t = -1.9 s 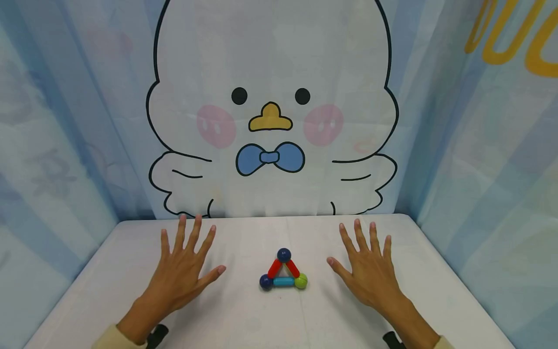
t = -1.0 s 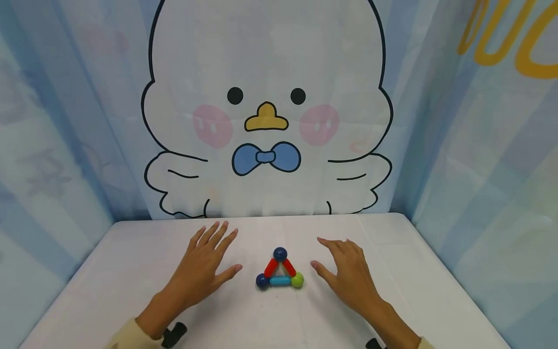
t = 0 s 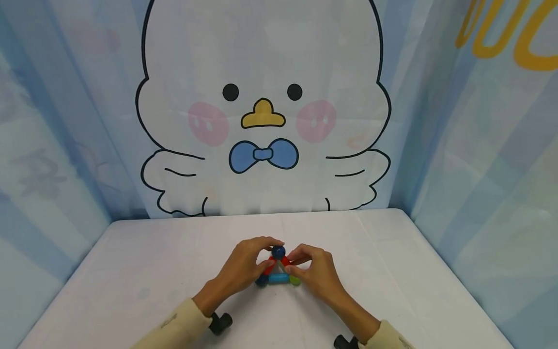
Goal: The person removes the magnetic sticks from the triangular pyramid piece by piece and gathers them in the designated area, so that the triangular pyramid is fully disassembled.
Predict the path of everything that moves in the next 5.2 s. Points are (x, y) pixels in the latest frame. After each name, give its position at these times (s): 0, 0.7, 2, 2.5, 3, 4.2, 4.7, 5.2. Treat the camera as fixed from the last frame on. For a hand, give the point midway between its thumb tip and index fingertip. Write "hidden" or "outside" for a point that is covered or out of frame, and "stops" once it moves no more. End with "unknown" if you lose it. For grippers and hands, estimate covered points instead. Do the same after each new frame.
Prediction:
magnetic stick-and-ball pyramid: (278, 269) (278, 269) (277, 269) (277, 270) (279, 274) (279, 275) (277, 276) (269, 277)
dark blue magnetic ball: (278, 252) (278, 252) (264, 246) (252, 249) (245, 258) (242, 265) stops
light blue magnetic stick: hidden hidden (272, 251) (265, 253) (261, 257) (258, 262) stops
red magnetic stick: (269, 267) (269, 267) (263, 265) (258, 266) (255, 272) (254, 277) stops
red magnetic stick: (287, 263) (287, 262) (288, 260) (297, 262) (309, 269) (315, 279) (316, 283) (316, 283)
left hand: (281, 253) (284, 253) (269, 247) (258, 249) (251, 257) (248, 267) stops
right hand: (288, 262) (287, 261) (288, 258) (295, 260) (309, 266) (316, 278) (291, 262) (265, 257)

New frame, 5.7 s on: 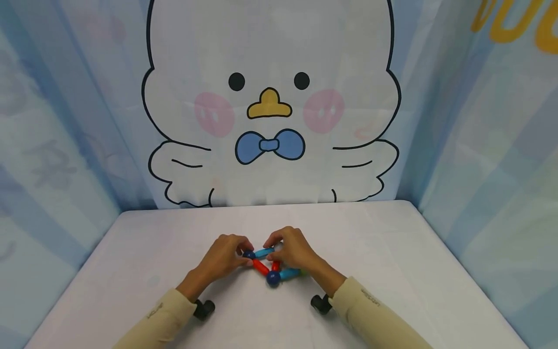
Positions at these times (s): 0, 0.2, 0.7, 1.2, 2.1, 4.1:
magnetic stick-and-ball pyramid: (276, 269) (275, 269) (276, 270) (282, 270) (288, 277) (326, 267)
dark blue magnetic ball: (248, 255) (249, 255) (248, 256) (249, 255) (250, 257) (185, 250)
light blue magnetic stick: (264, 253) (264, 252) (267, 247) (271, 244) stops
left hand: (255, 256) (255, 256) (255, 257) (256, 257) (255, 258) (192, 252)
right hand: (267, 251) (265, 252) (265, 248) (269, 243) (264, 256) (266, 265)

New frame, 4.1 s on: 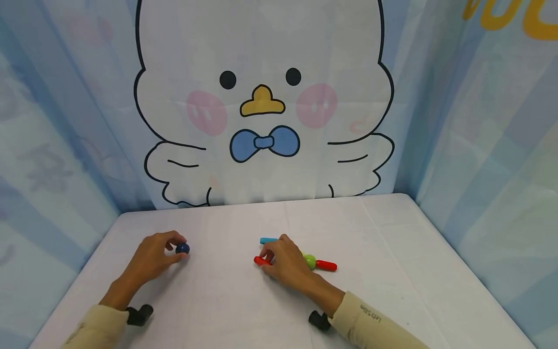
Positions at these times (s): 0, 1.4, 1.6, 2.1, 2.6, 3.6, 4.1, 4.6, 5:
magnetic stick-and-ball pyramid: (307, 261) (310, 262) (297, 262) (297, 262) (287, 261) (296, 263) stops
light blue magnetic stick: (269, 240) (269, 240) (269, 240) (269, 240) (269, 240) (270, 246) (248, 250) (209, 262) (175, 274)
red magnetic stick: (262, 262) (262, 262) (262, 263) (262, 263) (262, 263) (273, 271) stops
left hand: (190, 251) (186, 249) (195, 244) (232, 241) (258, 244) (269, 248) (247, 251) (210, 263) (176, 275)
right hand: (263, 262) (263, 262) (263, 258) (279, 240) stops

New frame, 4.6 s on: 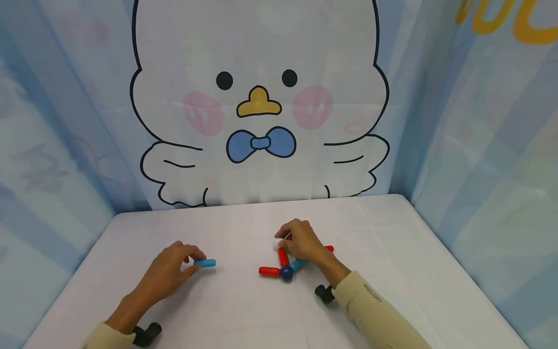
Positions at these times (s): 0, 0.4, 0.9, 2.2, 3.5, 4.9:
light blue magnetic stick: (205, 263) (170, 275) (134, 292) (124, 290) stops
left hand: (206, 264) (171, 276) (137, 289) (134, 280) (265, 271) (267, 272)
right hand: (279, 240) (279, 240) (279, 240) (279, 241) (286, 272) (289, 270)

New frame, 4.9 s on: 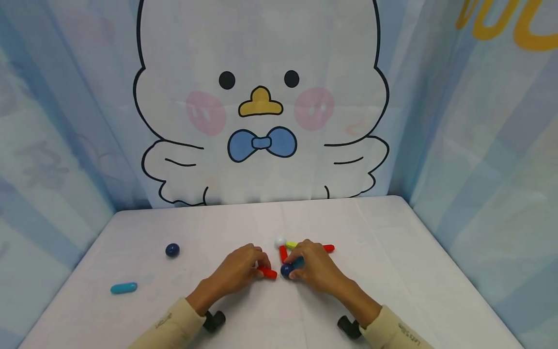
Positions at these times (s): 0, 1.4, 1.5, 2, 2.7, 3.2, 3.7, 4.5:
red magnetic stick: (268, 273) (164, 288) (156, 292) (134, 305) stops
left hand: (267, 271) (166, 290) (157, 294) (134, 307) (146, 297) (201, 278) (254, 258) (279, 251)
right hand: (289, 269) (287, 269) (287, 269) (287, 269) (288, 271) (290, 265) (291, 248) (287, 251)

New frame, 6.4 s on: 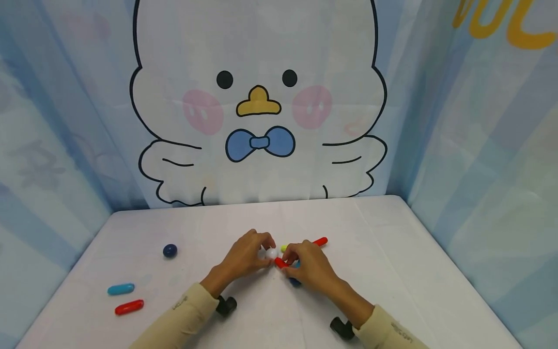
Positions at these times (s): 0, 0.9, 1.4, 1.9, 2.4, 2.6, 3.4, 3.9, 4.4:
white magnetic ball: (271, 254) (250, 242) (216, 233) (196, 229) (194, 230) (186, 234) stops
left hand: (275, 254) (255, 243) (220, 234) (200, 229) (197, 230) (200, 226) (254, 243) (285, 263) (283, 267)
right hand: (284, 265) (285, 262) (285, 263) (286, 263) (284, 264) (284, 264) (293, 274) stops

